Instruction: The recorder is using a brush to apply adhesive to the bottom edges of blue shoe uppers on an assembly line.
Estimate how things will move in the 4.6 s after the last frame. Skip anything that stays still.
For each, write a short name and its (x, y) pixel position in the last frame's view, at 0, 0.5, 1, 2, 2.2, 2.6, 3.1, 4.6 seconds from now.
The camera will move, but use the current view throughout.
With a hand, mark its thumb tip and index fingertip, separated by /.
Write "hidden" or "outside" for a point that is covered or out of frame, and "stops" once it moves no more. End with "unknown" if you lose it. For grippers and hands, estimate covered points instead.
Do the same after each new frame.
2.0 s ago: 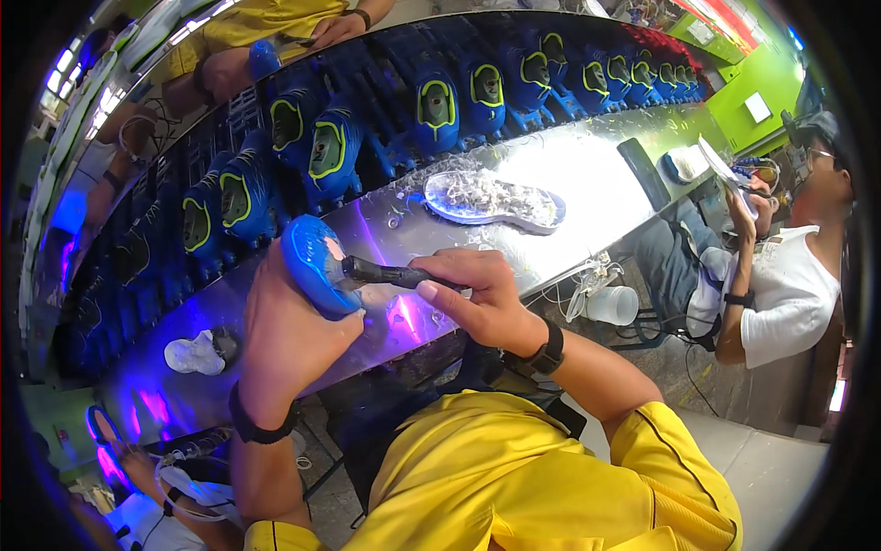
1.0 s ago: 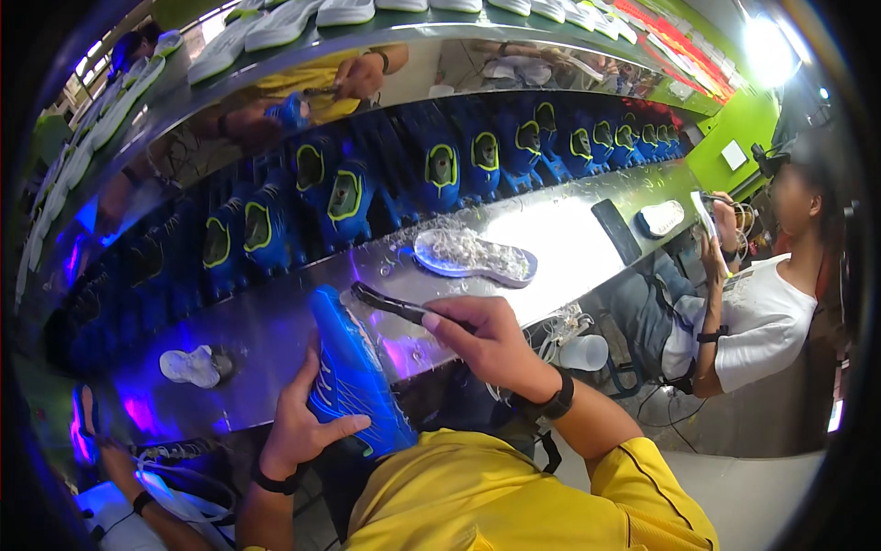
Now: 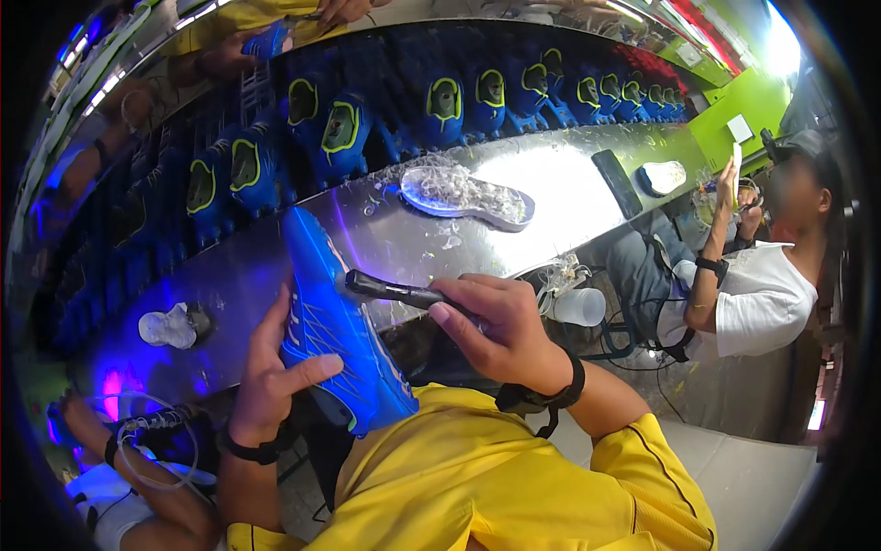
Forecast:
black-handled glue brush: (399, 292) (421, 329) (436, 282) (450, 256) (440, 240) (522, 212) (510, 242) (355, 290)
blue shoe upper with green collar: (335, 331) (313, 298) (326, 301) (331, 310) (369, 307) (420, 114) (431, 81) (431, 81)
blue shoe upper with green collar: (304, 101) (304, 101) (304, 101) (304, 101) (304, 101) hidden hidden (277, 349)
left hand: (341, 362)/(310, 267) (298, 308)/(287, 241) (283, 261)/(308, 256) (316, 306)/(363, 327) (326, 284)/(370, 285) (414, 104)/(405, 105) (395, 76)/(383, 75) (309, 366)/(265, 322)
right hand: (439, 313)/(432, 291) (465, 335)/(453, 320) (496, 292)/(488, 266) (475, 266)/(468, 251) (466, 261)/(465, 253) (537, 235)/(529, 231) (523, 260)/(519, 255) (375, 305)/(385, 312)

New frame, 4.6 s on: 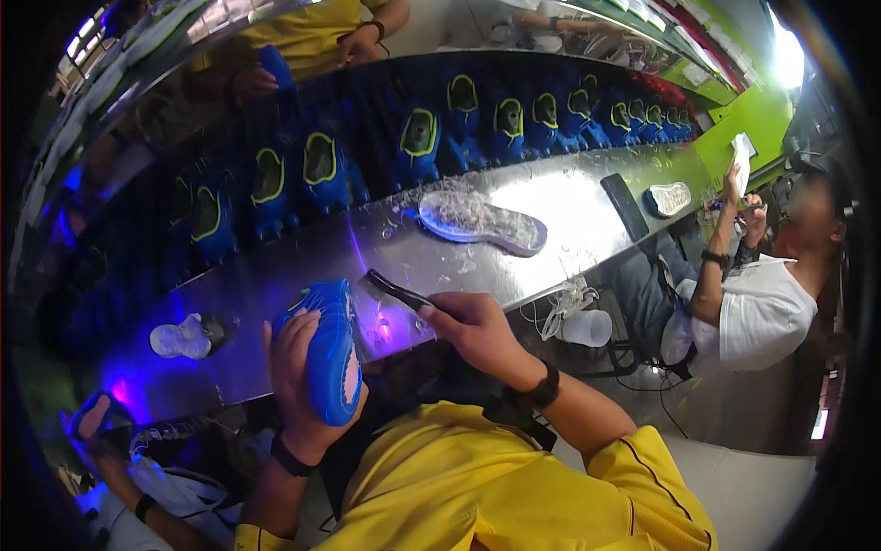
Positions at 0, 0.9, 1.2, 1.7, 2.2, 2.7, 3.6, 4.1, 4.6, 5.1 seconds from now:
black-handled glue brush: (405, 296) (373, 347) (385, 365) (405, 383) (408, 313) (367, 278) (377, 293) (392, 309) (410, 371) (431, 336)
blue shoe upper with green collar: (328, 351) (320, 367) (323, 363) (327, 343) (336, 300) (302, 260) (321, 338) (331, 360) (302, 341) (311, 349)
left hand: (358, 370)/(320, 322) (340, 375)/(305, 352) (349, 372)/(311, 344) (365, 360)/(320, 310) (352, 324)/(324, 254) (325, 300)/(316, 251) (320, 355)/(282, 276) (323, 388)/(293, 291) (275, 353)/(263, 272) (261, 308)/(286, 291)
right hand: (425, 310)/(432, 318) (397, 357)/(390, 367) (413, 375)/(408, 373) (433, 393)/(425, 374) (458, 326)/(449, 299) (396, 295)/(386, 278) (410, 315)/(406, 302) (430, 330)/(425, 311) (457, 374)/(445, 358) (499, 342)/(488, 312)

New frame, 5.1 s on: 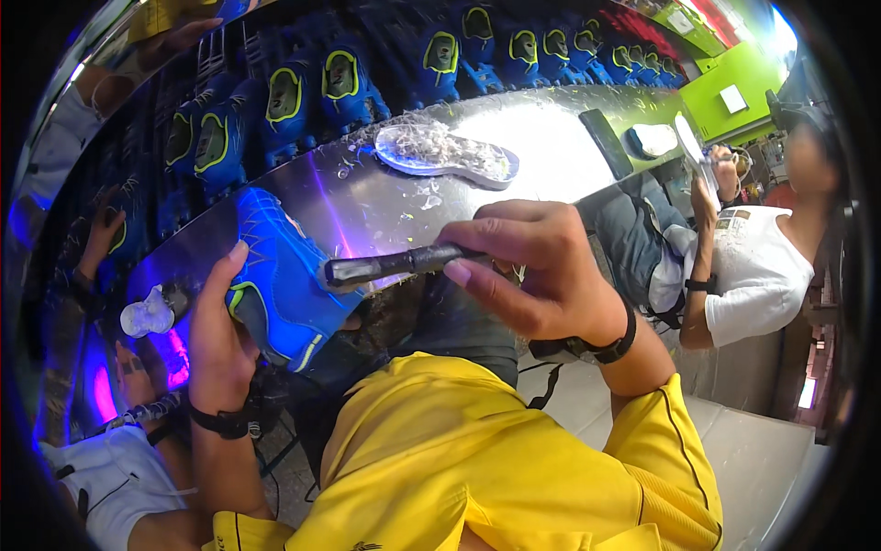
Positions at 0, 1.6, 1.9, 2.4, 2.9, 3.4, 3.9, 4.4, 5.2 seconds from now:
black-handled glue brush: (392, 264) (410, 232) (504, 163) (514, 195) (502, 200) (451, 225) (349, 252) (309, 268) (315, 337)
blue shoe upper with green collar: (286, 282) (344, 284) (429, 90) (428, 39) (423, 34) stops
blue shoe upper with green collar: (285, 102) (285, 102) (285, 102) (285, 102) (332, 59) (225, 82) (208, 293) (254, 345) (255, 346)
left hand: (238, 247)/(263, 229) (301, 261)/(348, 271) (378, 111)/(379, 86) (435, 40)/(416, 22) (329, 76)/(318, 61) (193, 136)/(214, 126) (264, 304)/(208, 252) (285, 350)/(239, 331) (285, 350)/(239, 329)
right hand: (460, 272)/(449, 242) (453, 242)/(448, 235) (529, 189)/(514, 191) (529, 213)/(522, 208) (517, 222)/(510, 216) (468, 247)/(465, 236) (374, 269)/(378, 272) (328, 279)/(334, 276) (346, 348)/(343, 345)

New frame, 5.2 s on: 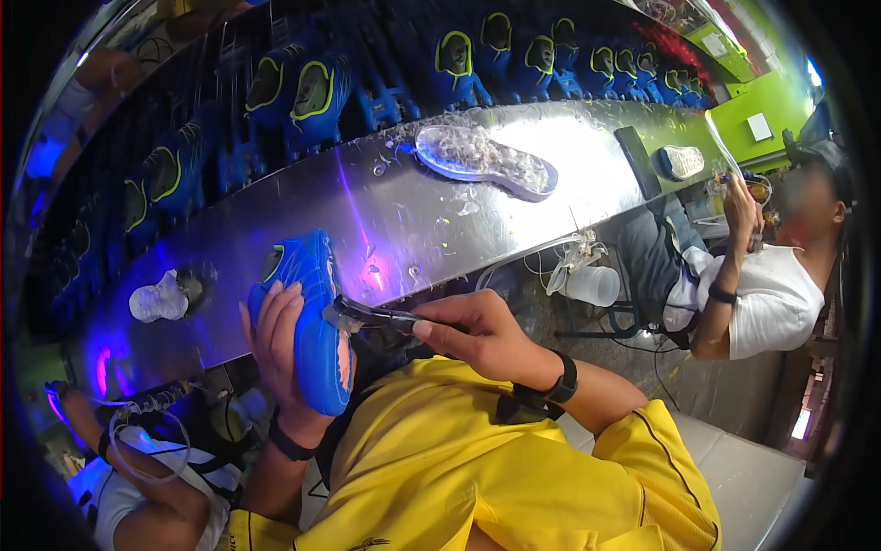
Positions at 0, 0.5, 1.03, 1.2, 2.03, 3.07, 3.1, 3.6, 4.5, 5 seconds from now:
black-handled glue brush: (380, 317) (424, 321) (394, 234) (365, 221) (375, 237) (377, 296) (376, 301) (383, 319) (330, 256) (338, 263)
blue shoe upper with green collar: (310, 321) (329, 281) (303, 221) (285, 201) (252, 214) (271, 282) (267, 286) (244, 283) (252, 297) (246, 301)
left hand: (341, 329)/(298, 299) (359, 293)/(313, 238) (325, 270)/(297, 187) (313, 258)/(290, 187) (270, 254)/(231, 178) (256, 310)/(248, 218) (252, 309)/(246, 216) (220, 280)/(230, 210) (232, 299)/(281, 300) (231, 301)/(299, 328)
right hand: (417, 330)/(408, 328) (460, 340)/(450, 318) (440, 251)/(429, 227) (404, 238)/(392, 218) (401, 253)/(396, 246) (420, 310)/(413, 298) (421, 312)/(414, 302) (441, 330)/(432, 314) (406, 268)/(401, 227) (387, 275)/(382, 249)

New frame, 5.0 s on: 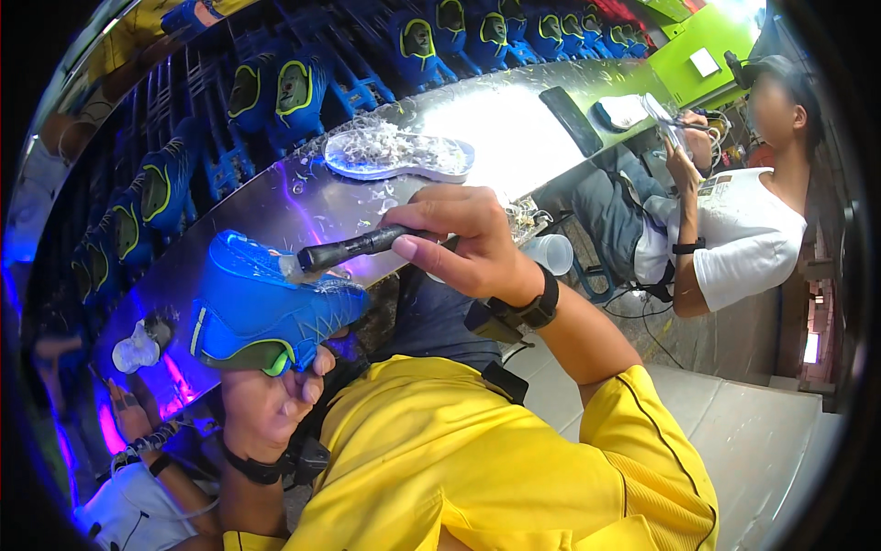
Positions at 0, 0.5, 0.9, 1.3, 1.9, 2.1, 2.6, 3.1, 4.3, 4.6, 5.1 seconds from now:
black-handled glue brush: (358, 247) (368, 245) (424, 212) (307, 188) (292, 208) (313, 207) (325, 270) (460, 195) (411, 229) (279, 250) (241, 305)
blue shoe upper with green collar: (268, 303) (307, 318) (281, 271) (273, 312) (280, 312) (274, 305) (280, 279) (346, 93) (375, 56) stops
blue shoe upper with green collar: (248, 90) (248, 90) (248, 90) (248, 90) (248, 90) (248, 90) (248, 90) hidden (206, 154) (196, 296) (197, 342)
left hand: (244, 312)/(314, 320) (253, 312)/(307, 284) (318, 328)/(253, 234) (310, 334)/(241, 272) (318, 352)/(287, 287) (297, 360)/(268, 278) (263, 334)/(261, 250) (342, 85)/(329, 58) (195, 158)/(203, 141) (204, 339)/(194, 270) (215, 387)/(189, 323)
right hand: (403, 248)/(392, 228) (404, 257)/(403, 246) (434, 268)/(427, 226) (305, 354)/(339, 199) (299, 329)/(302, 214) (315, 307)/(327, 206) (374, 306)/(369, 254) (479, 235)/(469, 199) (416, 278)/(423, 232) (273, 344)/(288, 240) (272, 381)/(260, 309)

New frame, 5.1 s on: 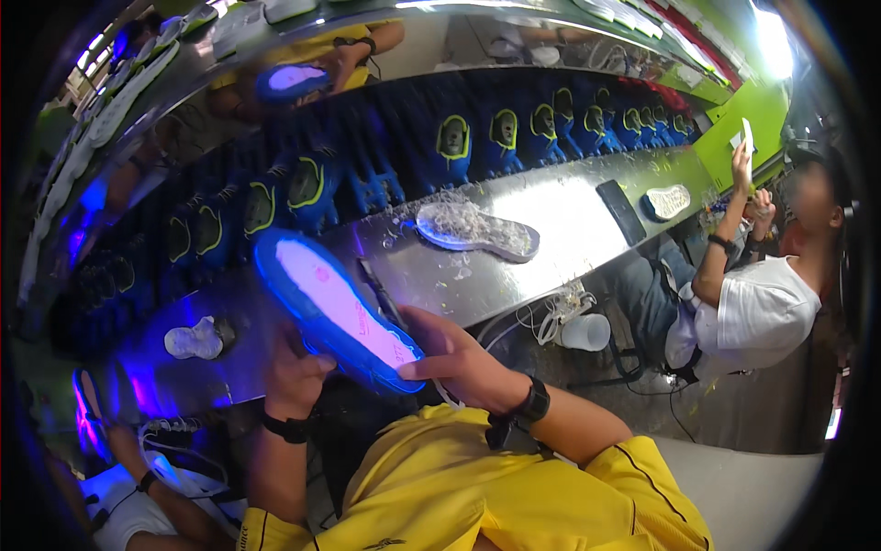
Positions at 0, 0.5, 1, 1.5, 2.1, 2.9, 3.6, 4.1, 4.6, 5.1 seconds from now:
black-handled glue brush: (383, 296) (455, 274) (406, 300) (370, 306) (366, 326) (386, 377) (393, 297) (363, 288) (383, 301) (392, 325)
blue shoe upper with green collar: (337, 311) (279, 285) (314, 348) (317, 359) (316, 361) (323, 352) (325, 288) (298, 256) (270, 266) (332, 339)
left hand: (323, 366)/(312, 304) (329, 327)/(280, 270) (351, 370)/(318, 328) (351, 381)/(311, 351) (349, 388)/(306, 359) (352, 369)/(314, 328) (339, 322)/(317, 257) (322, 306)/(307, 256) (295, 308)/(246, 234) (323, 356)/(292, 281)
right hand: (401, 364)/(391, 308) (463, 303)/(472, 282) (430, 314)/(432, 333) (392, 318)/(396, 332) (389, 338)/(390, 349) (417, 384)/(409, 373) (436, 307)/(429, 286) (388, 300)/(380, 286) (408, 317)/(403, 307) (421, 342)/(412, 330)

